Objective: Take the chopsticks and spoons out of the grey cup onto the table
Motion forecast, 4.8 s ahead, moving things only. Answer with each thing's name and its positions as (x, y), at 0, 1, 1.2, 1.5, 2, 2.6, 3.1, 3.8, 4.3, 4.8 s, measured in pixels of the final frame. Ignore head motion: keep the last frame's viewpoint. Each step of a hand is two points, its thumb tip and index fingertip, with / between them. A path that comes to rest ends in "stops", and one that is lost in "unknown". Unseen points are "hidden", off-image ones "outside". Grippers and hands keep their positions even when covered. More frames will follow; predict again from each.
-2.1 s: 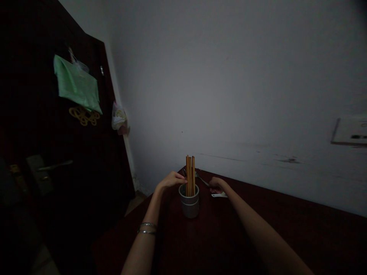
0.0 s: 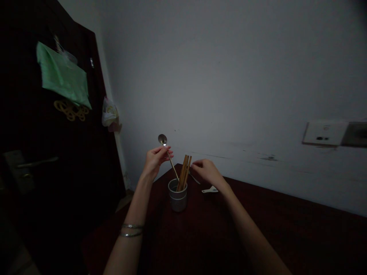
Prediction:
long metal spoon: (171, 160) (212, 212) (210, 227) (203, 228) (196, 225) (194, 228) (195, 234) stops
wooden chopstick: hidden hidden hidden hidden hidden hidden hidden hidden (175, 167) (164, 158)
wooden chopstick: hidden hidden hidden hidden hidden hidden hidden hidden (176, 167) (165, 159)
left hand: (170, 147)/(171, 148) (175, 168)/(174, 170) (178, 182)/(182, 182) (175, 184)/(180, 186) (173, 185)/(180, 183) (176, 183)/(181, 181) (181, 174)/(182, 173) (180, 174)/(181, 174) (178, 167)/(180, 167) (165, 150)/(166, 149)
right hand: (189, 167)/(190, 172) (214, 220)/(215, 221) (212, 237)/(214, 237) (202, 236)/(206, 234) (193, 235)/(198, 238) (192, 235)/(196, 238) (189, 245)/(197, 240) (193, 191)/(199, 199) (203, 188)/(208, 193) (209, 184)/(212, 189)

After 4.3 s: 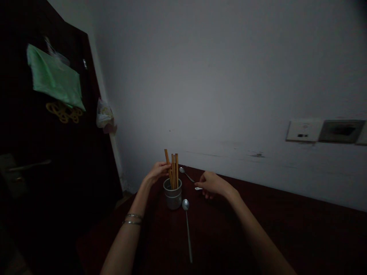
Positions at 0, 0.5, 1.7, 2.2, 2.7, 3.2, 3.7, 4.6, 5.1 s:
wooden chopstick: (169, 166) (158, 157) (161, 141) (165, 171) (182, 182) (183, 183) (174, 188) (155, 199) (155, 199)
wooden chopstick: (170, 166) (159, 158) (213, 174) (228, 184) (213, 180) (214, 181) stops
left hand: (172, 166)/(174, 166) (159, 150)/(159, 149) (160, 131)/(156, 127) (163, 177)/(164, 176) (175, 186)/(177, 183) (178, 188)/(179, 183) unknown
right hand: (195, 185)/(200, 189) (200, 181)/(203, 186) (214, 175)/(214, 179) (234, 188)/(235, 190) (220, 182)/(219, 183) (225, 180)/(226, 183) (230, 183)/(230, 185) (201, 190)/(196, 190) (209, 189)/(208, 190)

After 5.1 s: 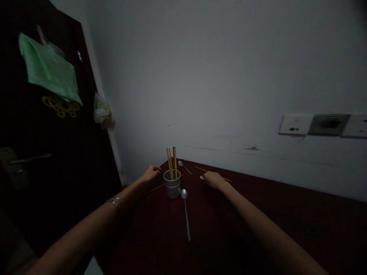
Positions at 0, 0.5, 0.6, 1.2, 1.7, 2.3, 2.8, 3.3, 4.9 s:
white ceramic soup spoon: (202, 178) (214, 184) (214, 185) (214, 188) (218, 187) stops
wooden chopstick: hidden hidden hidden hidden (167, 166) (169, 162) (171, 127) (223, 176) hidden
wooden chopstick: hidden hidden hidden hidden (170, 163) (169, 159) (169, 130) (204, 167) (202, 195)
left hand: (159, 172)/(162, 171) (159, 174)/(162, 172) (159, 175)/(162, 173) (170, 166)/(170, 161) (173, 168)/(173, 169) (169, 159)/(170, 161) (170, 125)/(169, 126) (205, 156)/(205, 159) unknown
right hand: (206, 180)/(205, 181) (220, 177)/(220, 178) (221, 179)/(221, 181) (223, 184)/(224, 186) (238, 181)/(238, 183) (251, 179)/(249, 181) (243, 166)/(239, 161) (203, 163)/(202, 156) (203, 195)/(198, 189)

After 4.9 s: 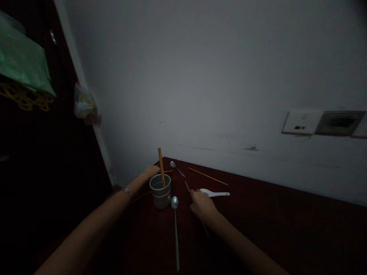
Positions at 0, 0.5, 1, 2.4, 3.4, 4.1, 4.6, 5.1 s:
wooden chopstick: hidden (168, 171) (151, 178) stops
wooden chopstick: (161, 168) (161, 168) (161, 168) (159, 163) (199, 175) (168, 187) (119, 243) (125, 250)
wooden chopstick: (163, 168) (163, 168) (163, 168) (161, 164) (208, 186) (251, 244) (280, 231) (272, 236)
right hand: (196, 204)/(190, 196) (196, 203)/(191, 198) (199, 199)/(195, 197) (232, 224)/(221, 223) (208, 182)/(201, 174) (230, 211)/(227, 208) (260, 209)/(258, 205) (252, 210)/(251, 211)

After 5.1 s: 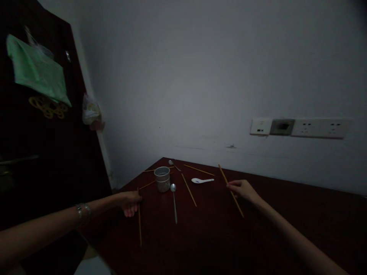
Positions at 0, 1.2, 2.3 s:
wooden chopstick: (139, 216) (145, 216) (138, 201)
wooden chopstick: (231, 191) (213, 176) (216, 177)
left hand: (146, 200)/(138, 211) (148, 199)/(136, 216) (224, 216)/(231, 216)
right hand: (227, 186)/(227, 187) (214, 173)/(214, 175) (275, 203)/(271, 198)

